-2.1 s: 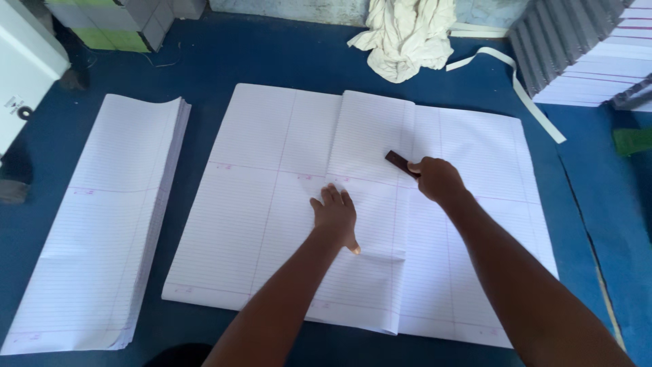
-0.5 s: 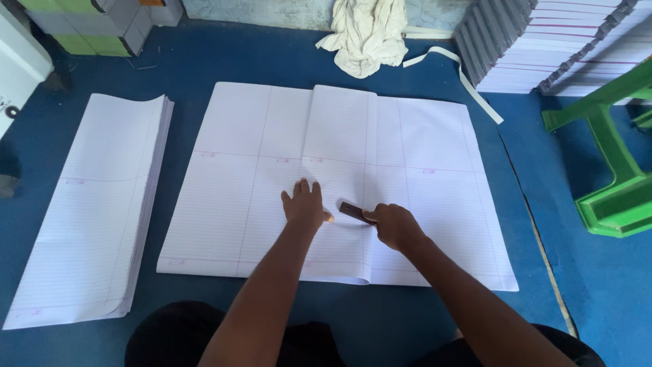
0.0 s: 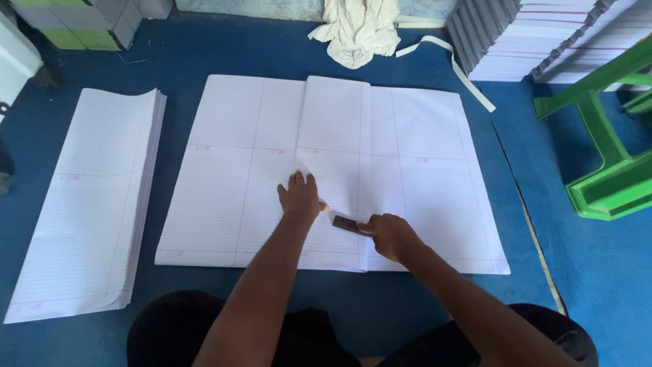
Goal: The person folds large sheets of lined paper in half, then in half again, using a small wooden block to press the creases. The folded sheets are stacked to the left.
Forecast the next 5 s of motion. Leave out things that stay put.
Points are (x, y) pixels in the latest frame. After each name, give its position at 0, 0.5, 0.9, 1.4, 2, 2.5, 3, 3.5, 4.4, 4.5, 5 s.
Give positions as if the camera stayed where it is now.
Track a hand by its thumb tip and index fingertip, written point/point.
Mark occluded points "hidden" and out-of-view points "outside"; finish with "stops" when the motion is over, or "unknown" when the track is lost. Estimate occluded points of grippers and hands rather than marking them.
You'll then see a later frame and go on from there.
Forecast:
small dark wooden block: (351, 225) (352, 245) (351, 255) (353, 257) (456, 214) (513, 228) (513, 244) stops
narrow folded lined paper: (332, 171) (333, 167) (333, 168) (333, 171) (335, 173) (335, 171) (334, 171) (333, 168) (321, 146) (315, 146) (285, 158)
left hand: (325, 206)/(309, 175) (325, 203)/(308, 176) (314, 209)/(313, 199) (310, 237)/(316, 218) (314, 237)/(315, 221) (336, 248)/(324, 228) (374, 249)/(362, 217) (375, 222)/(364, 179) (327, 146)/(325, 139) (319, 140)/(320, 135) (267, 156)/(267, 160)
right hand: (375, 232)/(359, 223) (375, 255)/(357, 240) (374, 266)/(358, 253) (375, 273)/(360, 255) (468, 230)/(460, 211) (512, 238)/(517, 221) (512, 254)/(520, 241) (506, 224)/(514, 219) (369, 185)/(370, 194) (357, 179)/(356, 195) (316, 182)/(316, 193)

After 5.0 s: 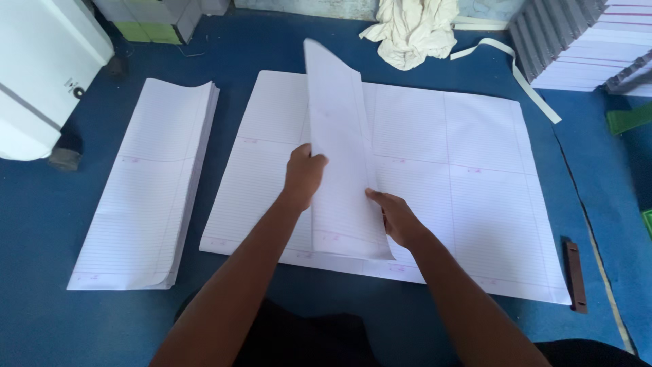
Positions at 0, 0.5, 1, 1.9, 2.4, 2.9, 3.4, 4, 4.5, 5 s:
narrow folded lined paper: (341, 163) (327, 176) (308, 159) (165, 155) (153, 178) (154, 181) (159, 186) (151, 181) stops
left hand: (325, 161)/(324, 164) (300, 189)/(295, 187) (272, 170)/(262, 156) (97, 174)/(81, 156) (83, 199)/(72, 185) (86, 201)/(72, 185) (92, 205)/(79, 201) (151, 182)/(137, 161) (279, 224)/(278, 204) (338, 246)/(335, 207)
right hand: (369, 190)/(366, 201) (348, 206)/(355, 204) (311, 194)/(323, 182) (142, 206)/(160, 188) (120, 231)/(146, 209) (132, 233)/(158, 198) (134, 240)/(172, 212) (175, 205)/(187, 177) (306, 218)/(309, 206) (409, 237)/(407, 219)

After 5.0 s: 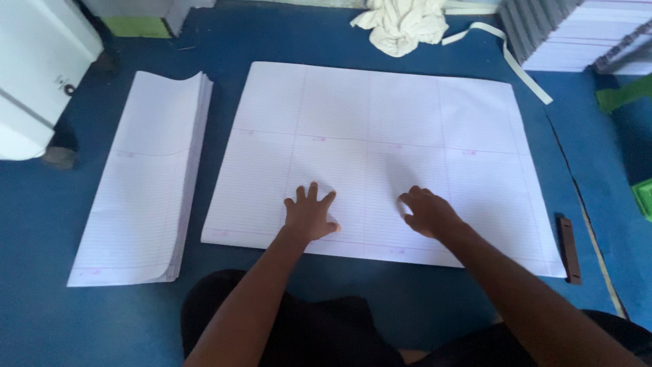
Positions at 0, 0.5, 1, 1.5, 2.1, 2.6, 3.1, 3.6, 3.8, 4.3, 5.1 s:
left hand: (337, 230)/(332, 192) (390, 247)/(393, 211) (405, 243)/(412, 214) (407, 243)/(413, 213) (407, 243)/(414, 214) (418, 247)/(439, 229) (508, 276)/(512, 255) (527, 281)/(519, 252) (529, 271)/(516, 254) (523, 227)/(514, 214) (513, 170)/(504, 173)
right hand: (406, 217)/(403, 200) (503, 230)/(504, 212) (541, 242)/(548, 240) (539, 238)/(550, 237) (565, 257)/(577, 263) (554, 237)/(562, 249) (549, 250)/(561, 253) (561, 251)/(581, 246) (558, 248)/(558, 253) (581, 265)/(578, 284) (560, 279)/(572, 279)

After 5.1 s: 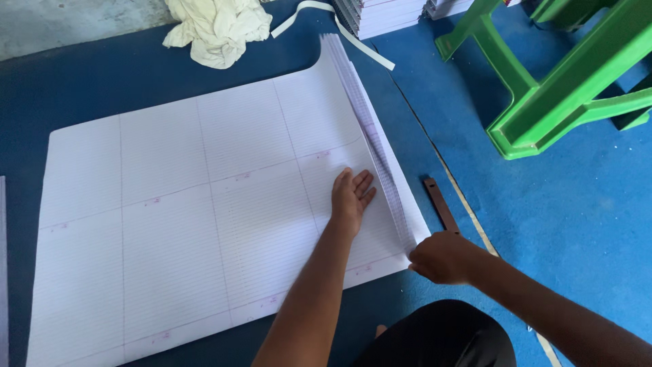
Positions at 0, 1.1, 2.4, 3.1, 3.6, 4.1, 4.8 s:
left hand: (346, 170)/(349, 169) (368, 150)/(339, 146) (376, 157)/(362, 149) (370, 166)/(344, 134) (373, 154)/(366, 152) (373, 156)/(368, 151) (368, 159)/(367, 148)

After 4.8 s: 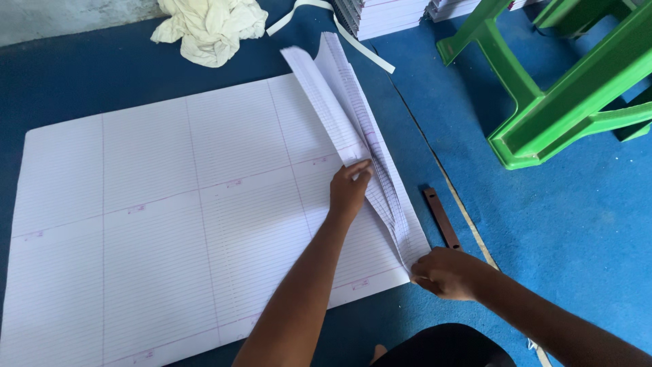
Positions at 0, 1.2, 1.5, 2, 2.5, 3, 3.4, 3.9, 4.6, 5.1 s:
large lined paper sheets: (202, 211) (201, 209) (201, 207) (202, 207) (204, 207) (202, 208) (202, 209) (199, 214) (203, 215) (190, 230)
left hand: (371, 172)/(370, 160) (364, 170)/(365, 173) (366, 169)/(368, 179) (372, 166)/(371, 173) (368, 171)/(368, 174) (362, 171)/(363, 178) (364, 161)/(325, 149) (358, 210)/(366, 209) (368, 313)/(378, 318) (281, 324)/(301, 317)
right hand: (412, 284)/(423, 284) (370, 195)/(380, 186) (369, 184)/(379, 174) (378, 171)/(375, 175) (377, 182)/(378, 177) (385, 168)/(386, 167) (398, 167)/(391, 173) (406, 197)/(406, 185) (403, 201)/(400, 186) (402, 204)/(401, 188)

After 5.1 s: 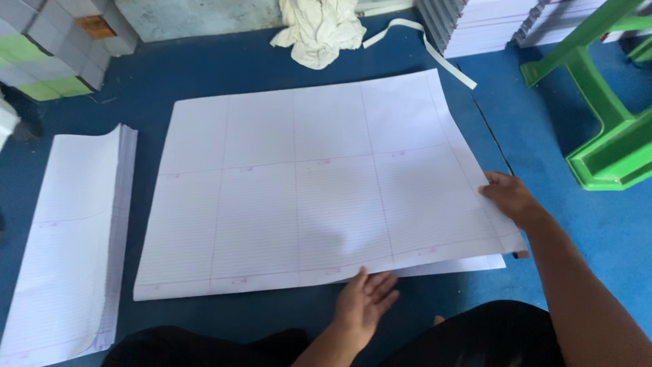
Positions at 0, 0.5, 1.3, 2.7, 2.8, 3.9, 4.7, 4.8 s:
large lined paper sheets: (297, 181) (296, 180) (292, 177) (298, 176) (300, 175) (332, 170) (302, 175) (290, 175)
left hand: (363, 267)/(375, 271) (231, 274)/(243, 270) (126, 264)/(119, 278) (147, 230)/(149, 232) (149, 230)/(152, 233) (194, 224)/(195, 226) (194, 224)/(185, 223) (197, 220)/(201, 214)
right hand: (482, 189)/(481, 177) (476, 196)/(478, 187) (469, 197)/(475, 195) (487, 180)/(493, 184) (491, 179)/(497, 183) (490, 128)/(496, 141) (317, 178)/(325, 187) (298, 187)/(306, 194)

